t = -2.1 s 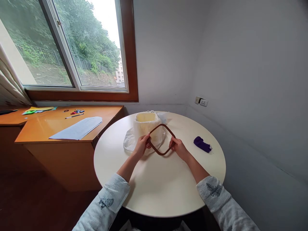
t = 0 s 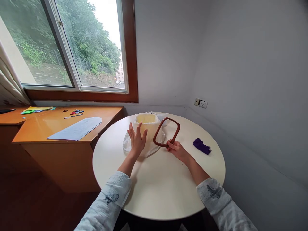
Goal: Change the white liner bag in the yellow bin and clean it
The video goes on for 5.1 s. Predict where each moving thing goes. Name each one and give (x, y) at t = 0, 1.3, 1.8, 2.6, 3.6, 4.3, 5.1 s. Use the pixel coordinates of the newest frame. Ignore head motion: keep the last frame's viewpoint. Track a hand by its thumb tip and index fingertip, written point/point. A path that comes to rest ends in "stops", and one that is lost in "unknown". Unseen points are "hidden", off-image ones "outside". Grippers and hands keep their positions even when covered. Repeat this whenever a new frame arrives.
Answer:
brown square bin rim: (167, 132) (189, 133) (190, 135) (184, 128) (162, 123) stops
yellow bin with white liner: (147, 130) (154, 132) (154, 132) (161, 139) stops
left hand: (146, 130)/(143, 123) (154, 137)/(145, 133) (154, 138)/(145, 132) (153, 136)/(149, 126) (151, 134)/(146, 123) (154, 137)/(145, 122) (153, 134)/(151, 125)
right hand: (169, 143)/(168, 144) (175, 137)/(174, 137) (175, 136)/(174, 137) (182, 135)/(184, 137) (171, 120)/(173, 125) (172, 122)/(171, 126) (172, 121)/(174, 125)

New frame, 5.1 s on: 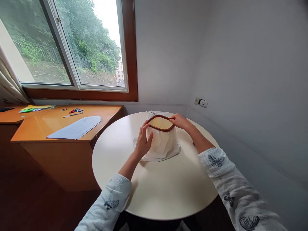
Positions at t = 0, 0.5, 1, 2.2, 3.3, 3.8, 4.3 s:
brown square bin rim: (161, 123) (158, 122) (157, 124) (157, 126) (155, 124) (162, 121) (179, 116)
yellow bin with white liner: (161, 139) (158, 138) (157, 139) (157, 140) (157, 140) (162, 135) (177, 129)
left hand: (152, 133)/(151, 125) (149, 126)/(148, 122) (149, 123)/(149, 119) (158, 122)/(151, 117) (151, 119)/(153, 116) (151, 129)/(151, 123) (151, 135)/(150, 130)
right hand: (172, 121)/(174, 125) (170, 121)/(170, 126) (173, 128)/(171, 131) (157, 120)/(158, 117) (157, 121)/(153, 118) (156, 131)/(154, 123) (173, 125)/(171, 118)

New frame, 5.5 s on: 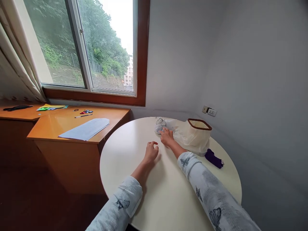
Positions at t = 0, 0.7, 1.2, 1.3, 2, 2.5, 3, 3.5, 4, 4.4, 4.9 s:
small tied whitish trash bag: (160, 126) (163, 124) (176, 125) (178, 125) (182, 126) stops
purple cloth: (214, 158) (214, 158) (214, 158) (214, 158) (214, 158) (214, 158) (219, 162) (181, 152) (159, 154) (160, 154) (161, 151)
left hand: (156, 147)/(158, 144) (148, 145)/(151, 143) (148, 147)/(151, 144) (148, 147)/(151, 144) (157, 148)/(159, 146) (161, 155)/(163, 153) (161, 155)/(163, 154) (168, 151)/(167, 152) (169, 157)/(166, 154) (168, 155)/(165, 156) (163, 151)/(162, 151)
right hand: (162, 137)/(160, 131) (150, 130)/(153, 125) (163, 129)/(167, 125) (165, 129)/(170, 125) (168, 144)/(169, 136) (176, 154)/(174, 149) (214, 148)/(214, 145) (192, 149)/(191, 147) (172, 154)/(171, 152) (171, 158)/(172, 155) (177, 155)/(178, 153)

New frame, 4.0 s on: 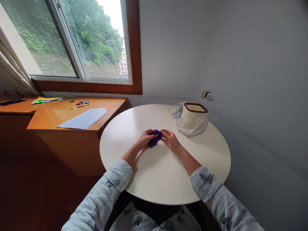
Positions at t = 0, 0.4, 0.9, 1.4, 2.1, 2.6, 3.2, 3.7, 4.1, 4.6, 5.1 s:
purple cloth: (155, 137) (156, 138) (157, 135) (157, 135) (159, 139) (162, 137) (161, 132) (160, 135) (160, 135) (159, 135) (157, 135)
left hand: (159, 135)/(157, 134) (158, 134)/(156, 135) (154, 130)/(153, 131) (153, 129)/(154, 132) (160, 141)/(162, 136) (155, 134)/(153, 132) (144, 132)/(145, 130) (141, 133)/(143, 132) (143, 133)/(145, 132) (153, 137)/(155, 134) (142, 133)/(141, 134)
right hand: (162, 132)/(161, 131) (161, 136)/(162, 134) (168, 134)/(169, 132) (159, 140)/(164, 127) (163, 136)/(161, 134) (173, 131)/(174, 131) (176, 131)/(180, 129) (179, 133)/(179, 128) (179, 134)/(179, 127) (168, 136)/(168, 132) (168, 137)/(170, 132)

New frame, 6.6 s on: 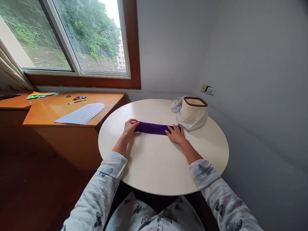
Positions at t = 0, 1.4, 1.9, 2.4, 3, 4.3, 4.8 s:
purple cloth: (155, 129) (155, 129) (155, 129) (154, 129) (154, 129) (155, 129) (145, 128)
left hand: (140, 123)/(138, 122) (141, 129)/(143, 126) (138, 127)/(138, 125) (135, 126)/(132, 124) (133, 127)/(130, 124) (140, 122)/(142, 121) (169, 134)/(165, 121)

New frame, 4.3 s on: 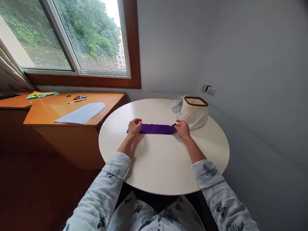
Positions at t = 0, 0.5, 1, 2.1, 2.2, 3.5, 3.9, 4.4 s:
purple cloth: (155, 129) (146, 128) (145, 129) (147, 125) (145, 125) (144, 128) stops
left hand: (141, 122)/(143, 121) (170, 134)/(166, 121) (167, 129)/(168, 124) (147, 118)/(150, 116) (145, 118)/(148, 116) unknown
right hand: (175, 126)/(175, 121) (164, 123)/(171, 115) (163, 123)/(169, 112) (154, 132)/(157, 128) (153, 132)/(156, 129) (154, 132)/(151, 128) stops

